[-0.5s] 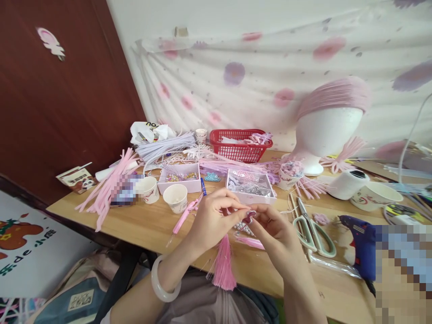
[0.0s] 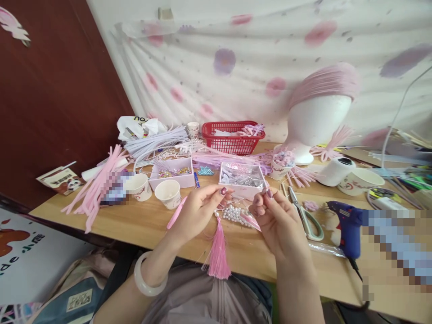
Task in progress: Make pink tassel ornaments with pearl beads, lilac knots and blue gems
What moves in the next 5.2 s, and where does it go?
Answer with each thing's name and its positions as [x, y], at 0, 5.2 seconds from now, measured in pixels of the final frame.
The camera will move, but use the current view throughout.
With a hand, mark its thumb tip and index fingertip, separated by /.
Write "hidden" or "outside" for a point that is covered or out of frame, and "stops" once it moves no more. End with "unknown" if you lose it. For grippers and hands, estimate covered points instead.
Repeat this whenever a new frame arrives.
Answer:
slim pink tassel with beaded thread: [251, 221] [253, 203]
left hand: [228, 191]/[235, 196] [184, 166]/[186, 168]
right hand: [261, 194]/[262, 198] [301, 166]/[309, 171]

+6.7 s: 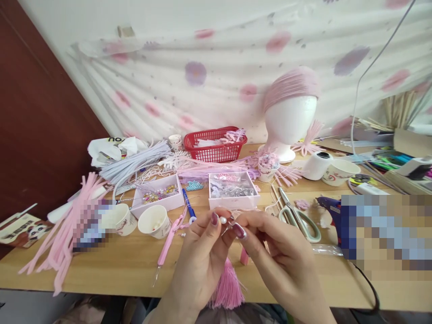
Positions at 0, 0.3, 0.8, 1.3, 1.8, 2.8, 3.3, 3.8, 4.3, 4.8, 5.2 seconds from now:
white pearl bead: [223, 220] [227, 223] [228, 224] [232, 223] [234, 218] [229, 219] [228, 220] [226, 221] stops
left hand: [226, 216]/[228, 215] [230, 218]/[234, 220] [229, 216]/[234, 219] [231, 218]/[237, 219] [233, 213]/[236, 211] [226, 215]/[233, 212] [227, 214]/[230, 216] [227, 217]/[232, 214] [223, 218]/[230, 217] [227, 222]/[235, 216] [224, 223]/[229, 214]
right hand: [238, 230]/[228, 232] [239, 235]/[231, 238] [237, 234]/[230, 237] [240, 228]/[234, 233] [244, 225]/[238, 233] [242, 227]/[229, 228] [236, 230]/[228, 228] [239, 228]/[229, 230] [238, 230]/[227, 229] [239, 229]/[230, 230] [237, 229]/[226, 224]

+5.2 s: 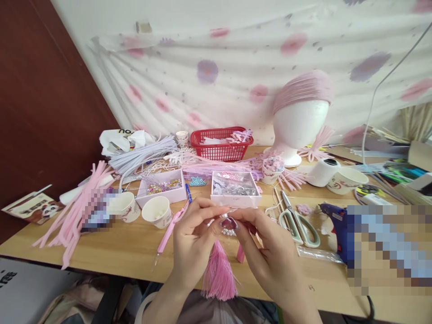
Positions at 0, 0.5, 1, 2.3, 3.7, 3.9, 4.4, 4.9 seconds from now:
left hand: [225, 217]/[230, 208] [227, 220]/[234, 212] [225, 216]/[226, 211] [227, 217]/[225, 213] [224, 216]/[214, 194] [221, 216]/[210, 192] [226, 220]/[210, 187] [228, 219]/[226, 217]
right hand: [236, 224]/[227, 217] [238, 224]/[227, 222] [237, 223]/[226, 220] [236, 224]/[226, 220] [237, 221]/[226, 220] [236, 221]/[226, 223] [232, 224]/[221, 224] [235, 216]/[232, 226]

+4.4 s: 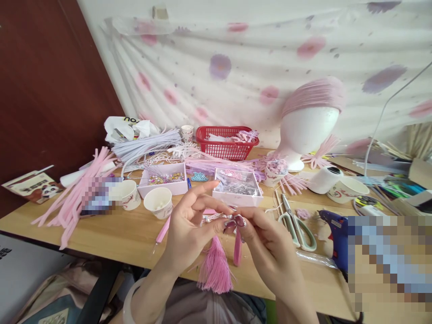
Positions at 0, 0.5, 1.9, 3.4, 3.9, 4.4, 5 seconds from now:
slim pink tassel with beaded thread: [238, 247] [239, 246] [241, 245] [234, 219] [223, 219] [227, 221] [260, 252]
left hand: [232, 215]/[219, 181] [234, 214]/[233, 211] [238, 209]/[248, 213] [218, 171]/[212, 178] [206, 172]/[206, 177] [228, 185]/[227, 192] [241, 183]/[244, 195]
right hand: [237, 219]/[226, 219] [242, 212]/[238, 222] [253, 192]/[245, 200] [264, 235]/[277, 269] unknown

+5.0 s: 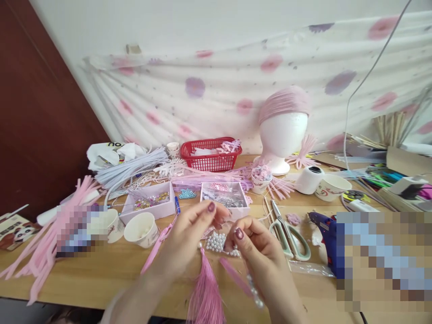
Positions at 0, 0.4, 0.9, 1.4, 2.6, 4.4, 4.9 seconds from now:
slim pink tassel with beaded thread: [236, 276] [248, 265] [245, 265] [242, 264] [242, 265] [241, 271] [243, 273]
clear bag of pink beads: [220, 188] [220, 188] [220, 185] [226, 180] [230, 191] [232, 206] [233, 224]
left hand: [215, 200]/[221, 211] [209, 180]/[207, 173] [214, 175]/[209, 170] [211, 168]/[208, 162] [235, 167]/[232, 170] [226, 202]/[241, 200] [225, 243]/[235, 239]
right hand: [237, 227]/[235, 237] [273, 210]/[272, 219] [269, 210]/[268, 217] [250, 214]/[248, 217] [250, 217]/[246, 221] [249, 223]/[249, 226] [244, 235]/[246, 240]

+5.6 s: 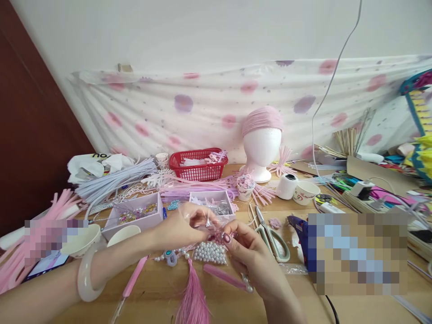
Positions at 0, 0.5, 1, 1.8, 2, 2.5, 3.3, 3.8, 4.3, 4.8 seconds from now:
clear bag of pink beads: [209, 228] [212, 217] [213, 229] [204, 199] [204, 199] [207, 202] [209, 196] [206, 197] [202, 203] [202, 203]
left hand: [213, 237]/[217, 233] [212, 219]/[222, 225] unknown
right hand: [224, 233]/[226, 240] [228, 226]/[229, 230] [228, 227]/[230, 232] [228, 222]/[234, 231] [227, 223]/[230, 231] [223, 227]/[228, 234] [226, 224]/[230, 231] [227, 224]/[231, 230] [229, 223]/[230, 228] [228, 221]/[229, 225]

